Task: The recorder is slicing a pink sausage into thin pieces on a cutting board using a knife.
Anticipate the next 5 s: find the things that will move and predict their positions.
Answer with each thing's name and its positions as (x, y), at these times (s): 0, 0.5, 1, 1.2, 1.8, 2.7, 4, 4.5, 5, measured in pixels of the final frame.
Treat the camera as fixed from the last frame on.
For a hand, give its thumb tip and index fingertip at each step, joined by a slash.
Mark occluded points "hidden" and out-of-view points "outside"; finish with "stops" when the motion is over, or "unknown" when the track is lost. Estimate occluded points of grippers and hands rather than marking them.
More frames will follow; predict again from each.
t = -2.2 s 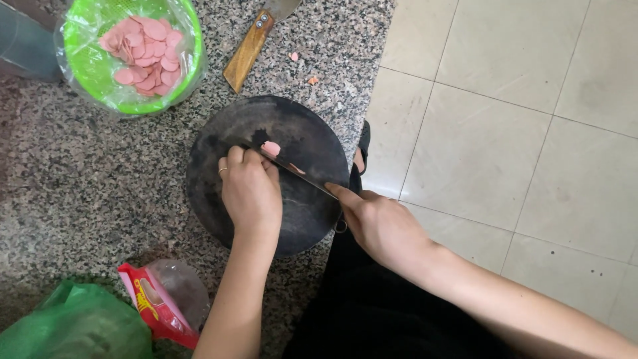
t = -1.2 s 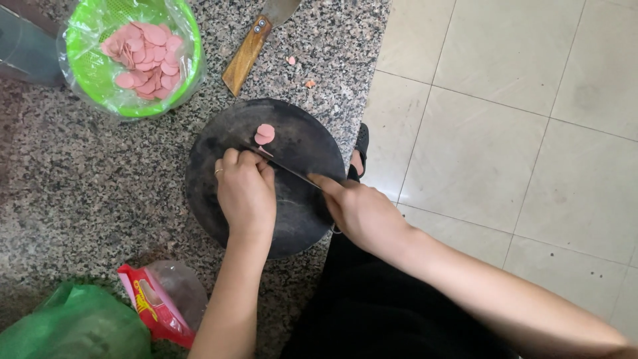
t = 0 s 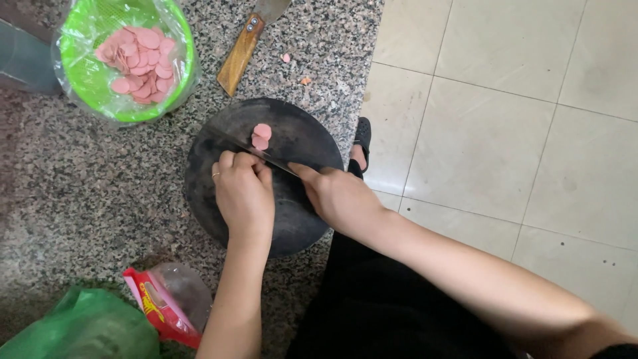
dark-bladed kitchen knife: (265, 158) (293, 178) (262, 160) (255, 154) (291, 176) (290, 175) (293, 179) (262, 159) (258, 163)
right hand: (310, 183)/(295, 167) (343, 205)/(326, 188) (304, 183)/(290, 167) (298, 180)/(283, 163) (339, 204)/(322, 187) (332, 202)/(317, 185) (340, 207)/(325, 189) (307, 183)/(291, 169) (301, 185)/(287, 169)

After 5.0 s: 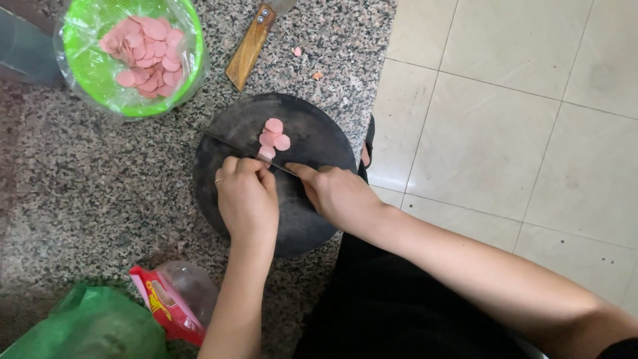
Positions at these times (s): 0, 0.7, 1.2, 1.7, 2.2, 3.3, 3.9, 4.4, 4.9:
dark-bladed kitchen knife: (264, 161) (299, 163) (293, 181) (254, 159) (288, 173) (276, 172) (276, 173) (286, 177) (261, 164)
pink sausage piece: hidden (260, 162) (261, 163) (262, 165) (263, 166) (263, 175) stops
right hand: (308, 183)/(293, 167) (330, 182)/(313, 165) (343, 204)/(324, 188) (303, 182)/(284, 167) (336, 198)/(319, 185) (320, 191)/(302, 178) (321, 197)/(303, 179) (329, 199)/(312, 185) (306, 183)/(290, 170)

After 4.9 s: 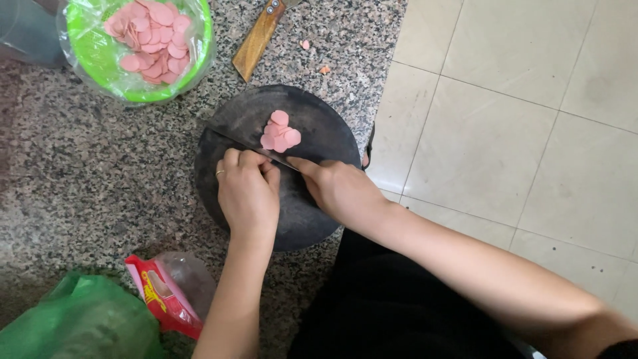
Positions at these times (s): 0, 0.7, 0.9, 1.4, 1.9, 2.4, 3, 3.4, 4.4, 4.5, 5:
dark-bladed kitchen knife: (266, 155) (282, 165) (261, 153) (291, 172) (276, 163) (276, 163) (277, 164) (269, 158) (258, 155) (257, 154) (291, 166)
right hand: (312, 176)/(295, 162) (328, 187)/(310, 172) (305, 175)/(289, 161) (340, 194)/(321, 179) (321, 183)/(303, 170) (318, 183)/(299, 169) (322, 184)/(303, 170) (313, 179)/(296, 166) (298, 176)/(281, 159) (299, 176)/(281, 159) (332, 187)/(315, 173)

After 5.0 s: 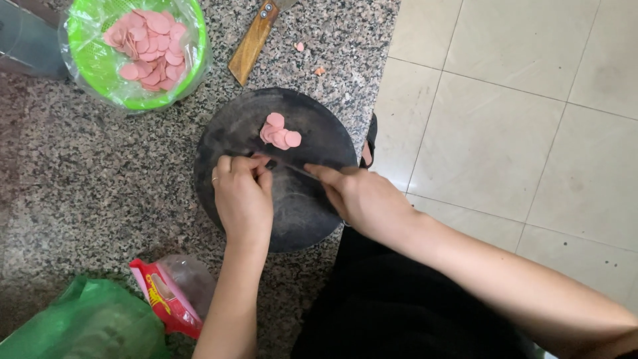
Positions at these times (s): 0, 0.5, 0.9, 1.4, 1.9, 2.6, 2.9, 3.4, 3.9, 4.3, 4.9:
dark-bladed kitchen knife: (289, 167) (282, 172) (257, 162) (280, 171) (286, 176) (280, 176) (294, 182) (255, 163) (292, 182) (273, 172) (276, 177)
pink sausage piece: (261, 165) (260, 172) (258, 173) stops
right hand: (330, 187)/(313, 173) (329, 193)/(312, 179) (299, 179)/(283, 166) (324, 193)/(308, 179) (335, 200)/(317, 185) (326, 197)/(307, 183) (347, 205)/(327, 190) (296, 182)/(279, 169) (344, 205)/(325, 190) (317, 191)/(299, 180) (322, 197)/(304, 183)

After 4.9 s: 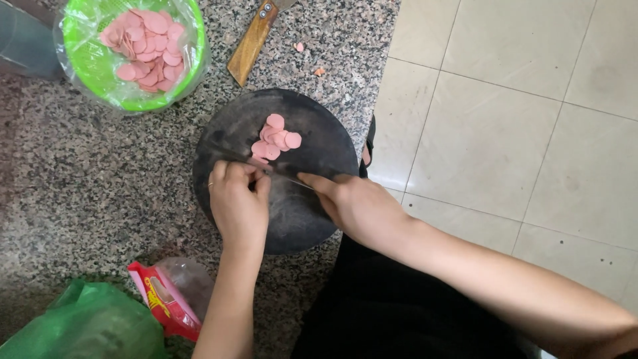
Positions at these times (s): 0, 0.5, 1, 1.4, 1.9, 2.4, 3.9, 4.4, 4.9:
dark-bladed kitchen knife: (277, 175) (286, 177) (255, 160) (280, 175) (279, 174) (254, 162) (276, 176) (277, 175) (259, 167)
right hand: (324, 195)/(306, 180) (338, 198)/(318, 183) (298, 179)/(282, 166) (332, 198)/(313, 184) (328, 194)/(309, 181) (297, 179)/(280, 166) (325, 197)/(304, 182) (327, 193)/(308, 180) (301, 190)/(286, 174)

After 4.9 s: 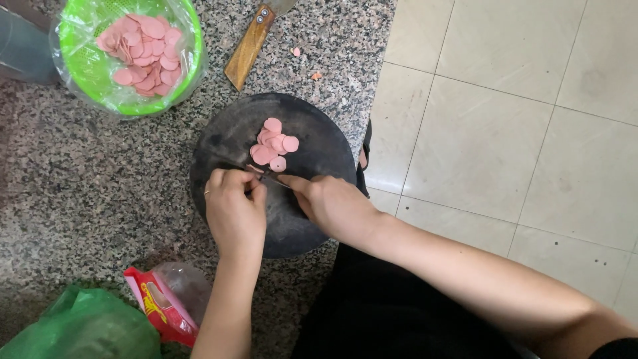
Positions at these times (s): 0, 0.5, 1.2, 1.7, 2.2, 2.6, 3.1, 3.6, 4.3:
dark-bladed kitchen knife: (259, 173) (257, 165) (293, 175) (290, 144) (321, 85) (315, 74) (315, 68) (313, 66) (304, 72)
pink sausage piece: (253, 182) hidden hidden hidden hidden hidden (247, 137) (247, 137) (253, 118)
small pile of pink sausage slices: (272, 145) (272, 145) (272, 145) (272, 145) (262, 106) (271, 109) (163, 22) hidden hidden
left hand: (255, 188)/(253, 183) (254, 182)/(252, 177) (271, 167)/(251, 157) (241, 138)/(232, 143) (276, 122)/(267, 72) (274, 113)/(278, 107) (206, 28)/(199, 9) outside (262, 131)/(250, 111)
right hand: (301, 195)/(286, 179) (294, 187)/(280, 174) (317, 204)/(305, 172) (328, 181)/(321, 150) (337, 119)/(346, 118) (336, 114)/(346, 114) (336, 112)/(348, 111) (339, 112)/(349, 111) (331, 118)/(341, 118)

